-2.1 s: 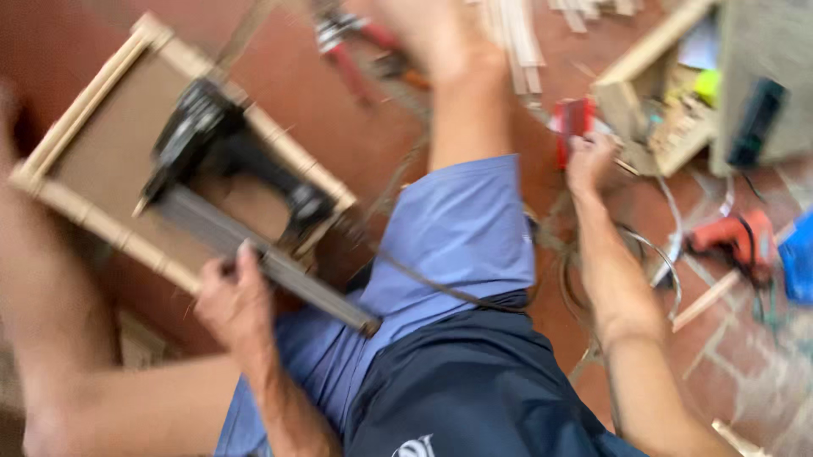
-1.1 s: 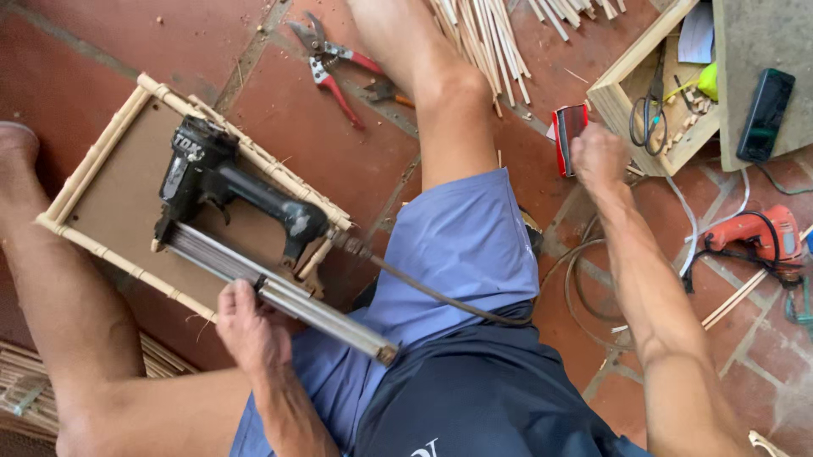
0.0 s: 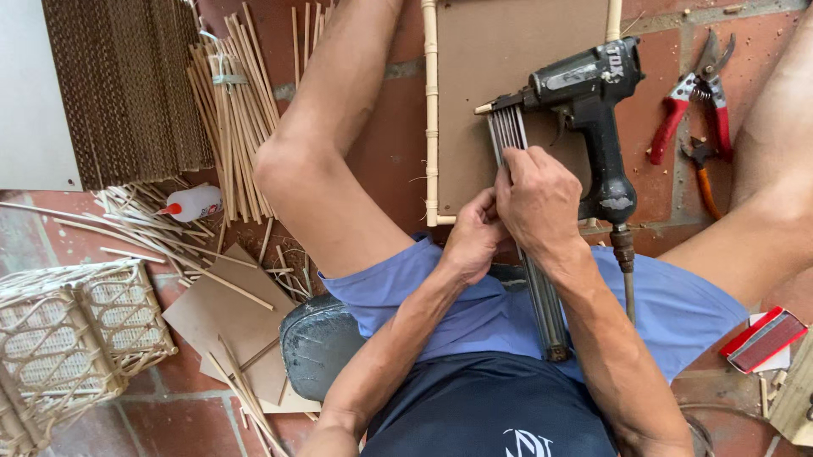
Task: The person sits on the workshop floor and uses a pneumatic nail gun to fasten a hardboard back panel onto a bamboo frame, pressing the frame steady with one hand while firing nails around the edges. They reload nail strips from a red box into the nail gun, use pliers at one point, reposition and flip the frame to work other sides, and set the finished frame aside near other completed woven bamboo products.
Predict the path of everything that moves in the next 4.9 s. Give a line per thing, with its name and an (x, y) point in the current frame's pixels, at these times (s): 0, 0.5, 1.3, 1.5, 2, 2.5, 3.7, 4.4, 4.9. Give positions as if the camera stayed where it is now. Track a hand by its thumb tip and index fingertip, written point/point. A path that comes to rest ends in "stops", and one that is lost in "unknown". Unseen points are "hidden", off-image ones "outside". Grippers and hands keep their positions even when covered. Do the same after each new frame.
black pneumatic nail gun: (578, 121) (576, 123) (573, 126) (576, 117) (570, 106) (589, 126) (688, 85) (655, 75) (623, 68)
bamboo frame with hardboard panel: (514, 76) (514, 76) (514, 76) (514, 76) (514, 76) (514, 76) (510, 107) stops
left hand: (520, 217)/(520, 193) (523, 222)/(513, 172) (508, 177)/(511, 161) (500, 168)/(516, 174) (492, 180)/(518, 185) (525, 202)/(533, 184) outside outside outside
right hand: (505, 168)/(510, 167) (513, 163)/(511, 147) (534, 365)/(550, 326) (533, 351)/(553, 301) (508, 254)/(524, 189) (613, 128)/(583, 123) (654, 116)/(668, 57) (622, 105)/(632, 49) (594, 99)/(598, 46)

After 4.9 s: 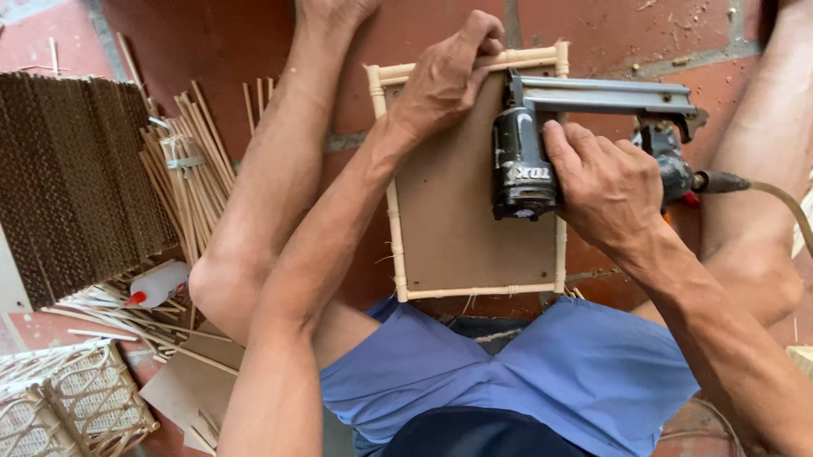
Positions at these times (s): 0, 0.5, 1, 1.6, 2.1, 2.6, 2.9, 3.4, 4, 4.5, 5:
black pneumatic nail gun: (578, 142) (573, 141) (530, 134) (480, 144) (460, 145) (673, 355) (627, 330) (607, 253) (637, 231) (642, 242) (642, 242)
bamboo frame with hardboard panel: (473, 178) (476, 173) (482, 168) (485, 167) (488, 169) (479, 175) (461, 173) (457, 172) (448, 197) (481, 201) (478, 213)
left hand: (489, 57)/(491, 35) (439, 56)/(428, 3) (404, 58)/(408, 62) (400, 56)/(411, 63) (392, 62)/(404, 55) (389, 60)/(391, 73) (462, 79)/(437, 62) (370, 203)/(360, 221) (481, 324)/(489, 333) (398, 149)/(389, 126) (409, 159)/(396, 132)
right hand: (553, 169)/(552, 123) (550, 170)/(548, 119) (519, 163)/(511, 119) (474, 163)/(462, 123) (452, 164)/(435, 124) (644, 384)/(654, 350) (625, 321)/(611, 312) (602, 249)/(620, 252) (639, 248)/(659, 257) (495, 143)/(488, 161) (433, 117)/(429, 133)

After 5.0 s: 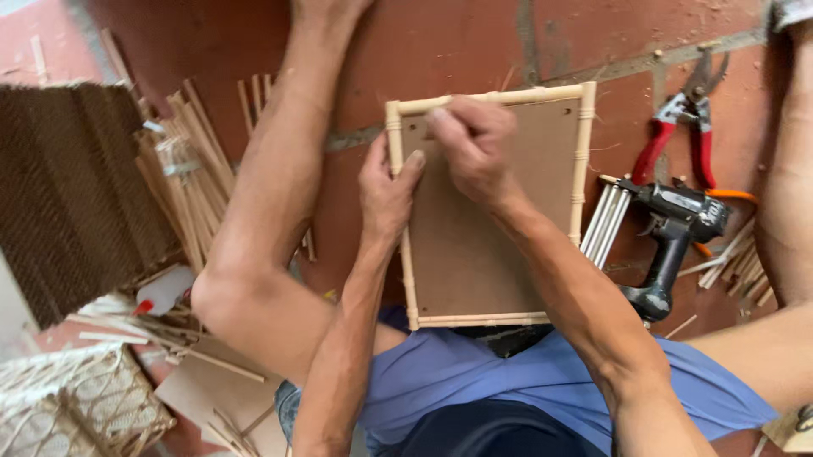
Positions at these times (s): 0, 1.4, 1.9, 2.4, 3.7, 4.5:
black pneumatic nail gun: (663, 235) (663, 235) (663, 235) (663, 235) (649, 222) (644, 186)
bamboo frame with hardboard panel: (492, 209) (461, 213) (460, 213) (496, 194) (487, 205) (488, 196)
short bamboo trim strip: hidden hidden hidden (655, 64) (487, 99) (486, 91)
left hand: (419, 156)/(404, 127) (472, 183)/(460, 141) (476, 147)/(460, 128) (514, 117)/(517, 104) (478, 105)/(495, 88) (483, 98)/(499, 80)
right hand: (446, 115)/(441, 133) (682, 165)/(673, 170) outside (704, 128)/(701, 124) (655, 227)/(644, 232) (625, 200)/(618, 160)

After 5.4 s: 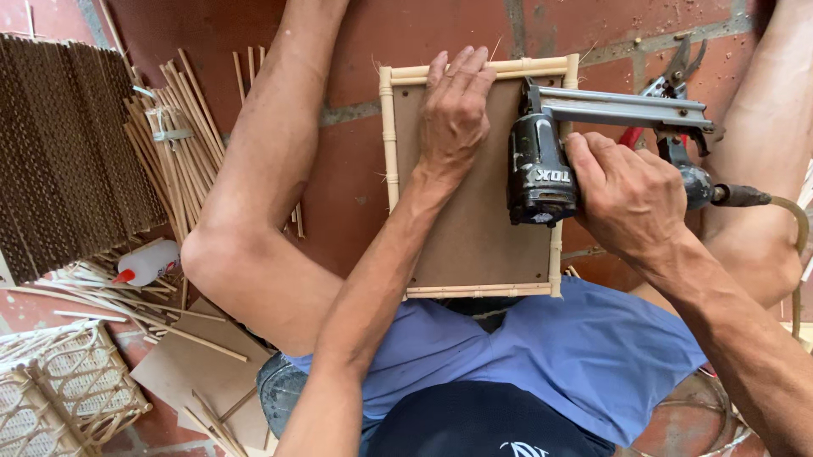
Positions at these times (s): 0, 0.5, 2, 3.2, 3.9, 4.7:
black pneumatic nail gun: (591, 150) (546, 149) (516, 203) (618, 246) stops
bamboo frame with hardboard panel: (476, 182) (482, 182) (503, 168) (490, 137) (442, 150) (462, 142)
short bamboo trim strip: (478, 77) (480, 77) (492, 66) (378, 178) (331, 180) (338, 166)
long bamboo trim strip: hidden hidden hidden hidden (223, 99) (419, 78)
left hand: (468, 82)/(488, 63) (443, 72)/(419, 24) (402, 66)/(405, 69) (279, 61)/(273, 47) (341, 36)/(348, 32) (486, 56)/(487, 53)
right hand: (578, 174)/(570, 137) (544, 168)/(533, 136) (518, 231)/(503, 174) (625, 228)/(624, 242) (538, 202)/(547, 186) (543, 201)/(553, 184)

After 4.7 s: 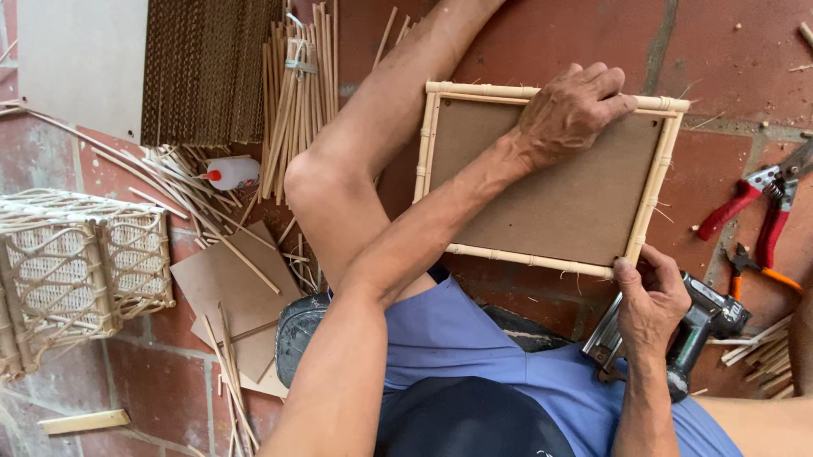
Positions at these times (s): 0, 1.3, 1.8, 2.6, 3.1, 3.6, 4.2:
black pneumatic nail gun: (689, 328) (670, 341) outside (721, 216) (707, 216) (676, 209) (623, 200)
bamboo frame with hardboard panel: (544, 178) (517, 184) (514, 183) (522, 192) (522, 190) (526, 189) (532, 190)
short bamboo trim strip: (428, 159) (418, 173) (418, 172) (427, 168) stops
long bamboo trim strip: (546, 104) (549, 121) (545, 117) (551, 118) stops
left hand: (624, 106)/(624, 103) (601, 122)/(633, 118) (610, 124)/(635, 122) (615, 124)/(640, 124) (610, 119)/(632, 115) (587, 95)/(613, 54) (561, 58)/(575, 54)
right hand: (620, 262)/(636, 249) (687, 339)/(689, 368) (788, 316)/outside (696, 238)/(703, 199) (685, 238)/(688, 196) (656, 228)/(658, 187) (605, 222)/(605, 179)

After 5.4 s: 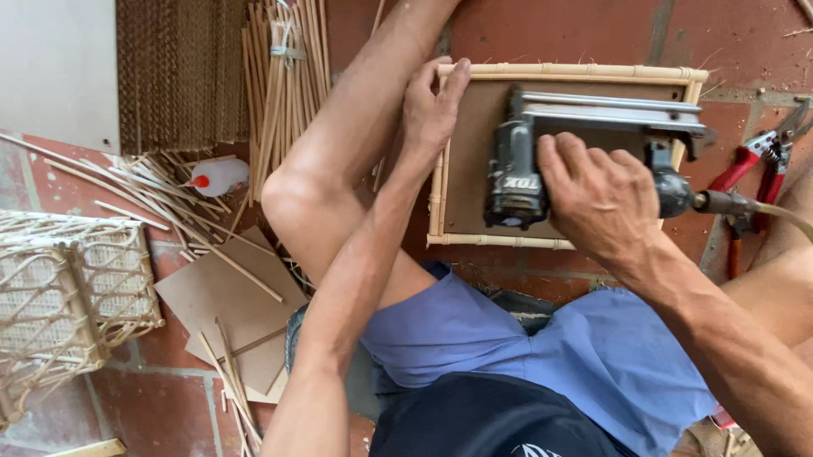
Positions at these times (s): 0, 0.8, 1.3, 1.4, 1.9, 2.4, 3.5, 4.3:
black pneumatic nail gun: (572, 159) (715, 307) (675, 294) (666, 279) (648, 266) (657, 277) stops
bamboo frame with hardboard panel: (559, 155) (552, 164) (556, 133) (559, 102) (568, 149) (568, 149) (562, 170) (567, 160)
short bamboo trim strip: (443, 171) (444, 166) (466, 206) (525, 213) (681, 166) (681, 166) (683, 162) (659, 183)
long bamboo trim strip: (569, 80) (571, 89) (531, 59) (481, 83) (540, 226) (540, 226) (528, 246) (538, 237)
left hand: (461, 66)/(449, 61) (457, 72)/(457, 72) (511, 76)/(478, 87) (478, 104)/(466, 117) (489, 205)/(490, 199) (381, 116)/(378, 120) (587, 94)/(597, 97) (611, 88)/(606, 91)
right hand: (566, 179)/(550, 136) (682, 322)/(703, 287) (676, 280)/(659, 277) (669, 271)/(655, 269) (652, 260)/(667, 271) (670, 275)/(693, 297) (651, 168)/(652, 168) (688, 107)/(705, 91)

